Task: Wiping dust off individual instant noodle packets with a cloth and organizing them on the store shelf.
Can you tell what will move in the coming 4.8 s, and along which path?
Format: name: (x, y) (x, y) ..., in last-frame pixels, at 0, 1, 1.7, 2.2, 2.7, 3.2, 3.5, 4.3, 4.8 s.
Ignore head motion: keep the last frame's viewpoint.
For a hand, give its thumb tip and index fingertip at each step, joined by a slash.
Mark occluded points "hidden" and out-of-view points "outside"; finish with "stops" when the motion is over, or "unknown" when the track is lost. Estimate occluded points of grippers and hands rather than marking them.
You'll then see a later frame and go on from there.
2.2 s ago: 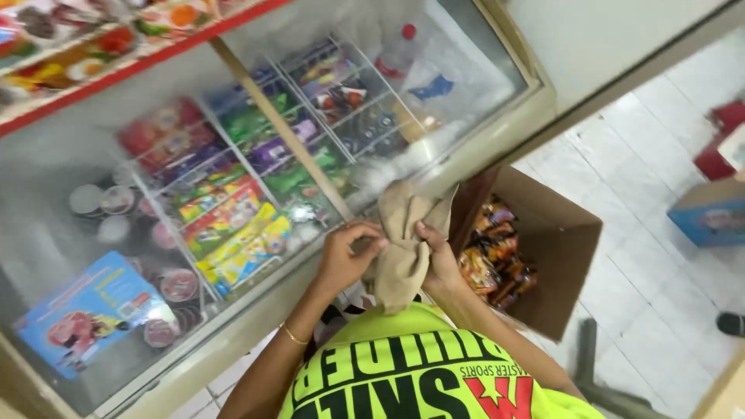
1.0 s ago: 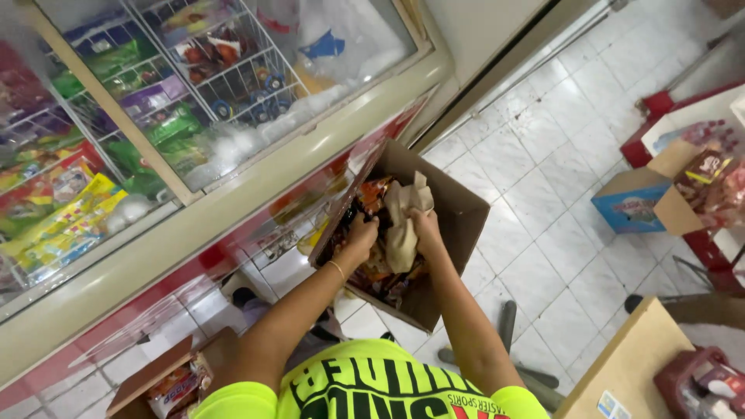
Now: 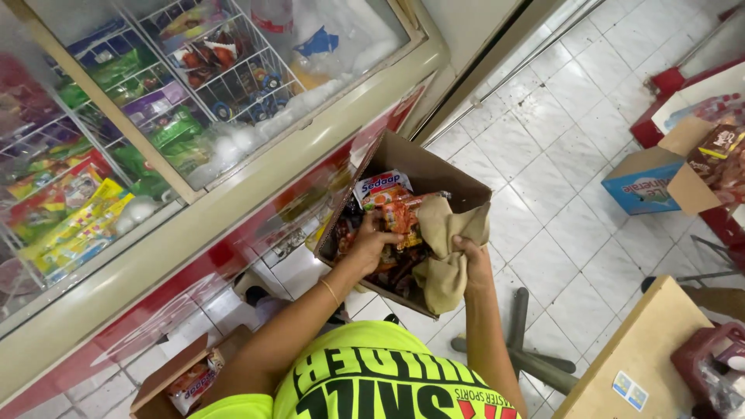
beige cloth: (447, 247) (395, 240) (382, 279) (433, 216) (375, 265) (392, 223) (396, 236) (411, 194) (420, 194)
black and orange noodle packet: (398, 216) (373, 220) (415, 220) (377, 217) (333, 196) (376, 258) (376, 269) (335, 294) (323, 307)
left hand: (405, 237)/(385, 215) (362, 220)/(357, 213) (376, 216)/(357, 187) (357, 204)/(348, 200) (287, 172)/(287, 168) (358, 217)/(342, 191) (358, 220)/(341, 187) (348, 252)/(331, 226) (355, 270)/(329, 234)
right hand: (457, 244)/(463, 230) (393, 244)/(399, 221) (412, 228)/(398, 218) (419, 214)/(432, 190) (385, 278)/(379, 248) (400, 236)/(397, 206) (407, 220)/(412, 211) (388, 201)/(408, 187) (400, 191)/(435, 176)

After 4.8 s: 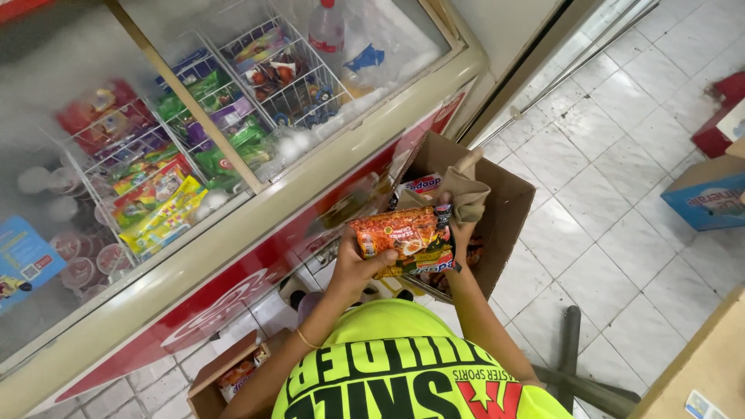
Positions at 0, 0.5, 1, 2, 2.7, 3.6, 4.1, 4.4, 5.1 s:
beige cloth: (462, 192) (407, 227) (450, 226) (403, 248) (430, 250) (416, 268) (450, 231) (447, 233) (409, 257)
black and orange noodle packet: (404, 241) (387, 244) (397, 233) (372, 208) (373, 223) (355, 254) (387, 238) (385, 223) (367, 251)
left hand: (402, 260)/(376, 228) (392, 247)/(390, 220) (375, 253)/(383, 225) (354, 219)/(362, 221) (357, 230)/(349, 227) (348, 257)/(343, 242) (373, 262)/(351, 211) (358, 234)/(344, 228) (380, 254)/(373, 226)
right hand: (442, 189)/(477, 175) (404, 241)/(415, 209) (433, 224)/(439, 208) (403, 235)/(405, 223) (422, 235)/(426, 218) (414, 257)/(413, 242) (426, 247)/(435, 230) (424, 249)/(428, 226) (401, 266)/(407, 234)

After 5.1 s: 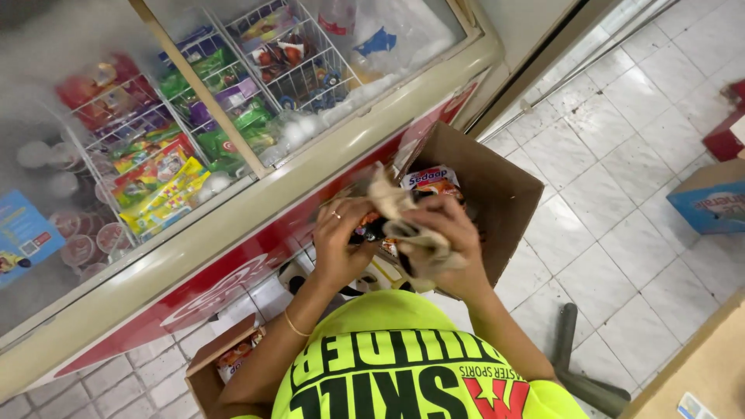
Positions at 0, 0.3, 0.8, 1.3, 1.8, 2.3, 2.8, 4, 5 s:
beige cloth: (413, 233) (431, 212) (421, 219) (433, 228) (281, 268) (150, 231) outside outside (167, 190)
black and orange noodle packet: (370, 227) (377, 218) (372, 222) (305, 204) (204, 200) (56, 198) outside outside outside
left hand: (383, 232)/(378, 202) (367, 232)/(372, 211) (368, 234)/(368, 214) (273, 199)/(266, 198) (135, 216)/(152, 203) (19, 235)/outside outside outside outside
right hand: (406, 242)/(412, 210) (429, 218)/(429, 192) (410, 224)/(416, 199) (432, 228)/(426, 215) (271, 288)/(248, 266) (137, 243)/(124, 228) outside outside (153, 188)/(171, 171)

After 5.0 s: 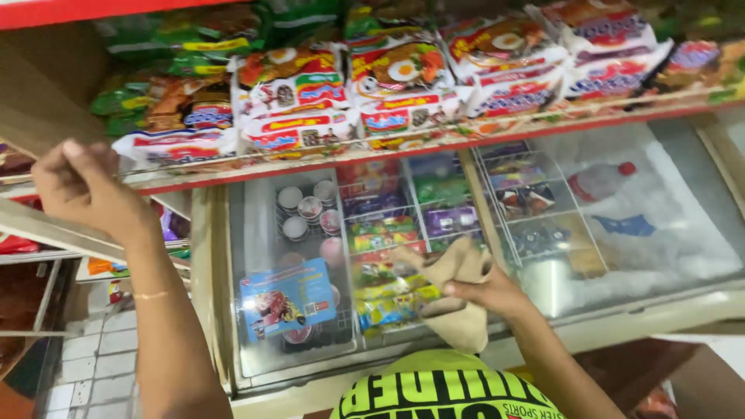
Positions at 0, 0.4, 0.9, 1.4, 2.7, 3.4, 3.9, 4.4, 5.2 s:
beige cloth: (456, 291) (545, 323) (673, 391) (740, 418) outside outside outside outside outside
black and orange noodle packet: hidden hidden hidden hidden hidden outside outside (725, 381) (715, 352)
left hand: (73, 145)/(80, 148) (416, 269)/(417, 274) (678, 414)/(675, 380) (704, 390)/(687, 386) outside (738, 370)/outside (736, 363)/(741, 377) (712, 372)/(693, 364) (699, 355)/(696, 344)
right hand: (452, 289)/(457, 272) (569, 310)/(543, 310) (679, 379)/(641, 372) outside/(737, 403) outside outside outside outside outside

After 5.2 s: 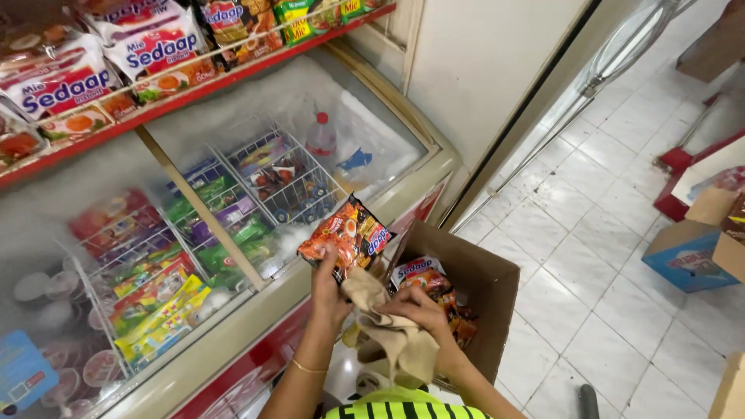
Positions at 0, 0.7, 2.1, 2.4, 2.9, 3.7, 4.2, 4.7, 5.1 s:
beige cloth: (393, 329) (441, 275) (422, 268) (379, 285) (376, 297) (358, 294) (282, 348) (368, 337) (364, 298)
black and orange noodle packet: (347, 239) (374, 274) (370, 281) (352, 275) (326, 281) (281, 298) (213, 279) (273, 290) (280, 278)
left hand: (326, 247)/(343, 239) (366, 286)/(353, 272) (374, 297)/(350, 270) (360, 293)/(342, 270) (327, 295)/(303, 269) (274, 327)/(252, 288) (208, 296)/(197, 293) (200, 328)/(201, 278) (263, 309)/(218, 294)
right hand: (384, 337)/(376, 307) (439, 261)/(445, 243) (409, 279)/(417, 256) (370, 297)/(373, 269) (379, 298)/(368, 279) (352, 280)/(352, 268) (287, 362)/(269, 333) (352, 287)/(352, 273) (350, 303)/(345, 276)

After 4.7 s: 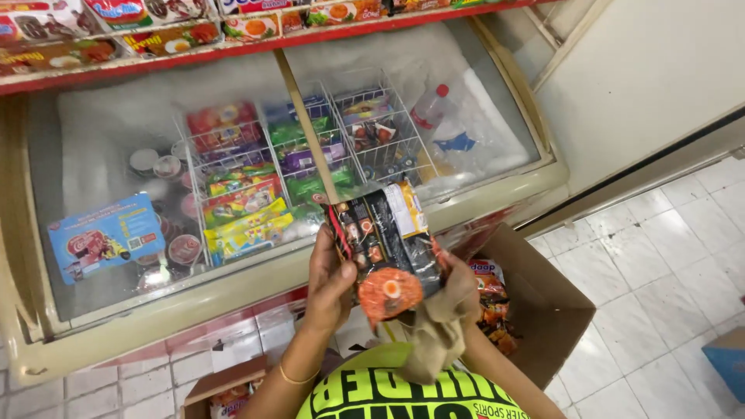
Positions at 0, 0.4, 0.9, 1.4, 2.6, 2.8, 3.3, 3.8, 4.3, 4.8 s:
beige cloth: (440, 326) (464, 291) (470, 252) (380, 232) (373, 158) (395, 148) (456, 57) (447, 43) (415, 93) (409, 96)
black and orange noodle packet: (385, 250) (397, 242) (392, 220) (347, 210) (301, 137) (332, 127) (328, 94) (303, 102) outside outside
left hand: (353, 263)/(346, 216) (384, 265)/(343, 235) (369, 220)/(366, 208) (331, 207)/(331, 200) (275, 134)/(277, 125) (318, 147)/(314, 123) (321, 119)/(310, 95) (300, 127)/(290, 115) outside outside
right hand: (439, 274)/(445, 262) (451, 291)/(448, 263) (454, 251)/(496, 225) (370, 234)/(376, 208) (366, 160)/(374, 124) (383, 139)/(390, 108) (447, 54)/outside (441, 42)/(430, 1) (410, 80)/(429, 24) (393, 77)/(421, 23)

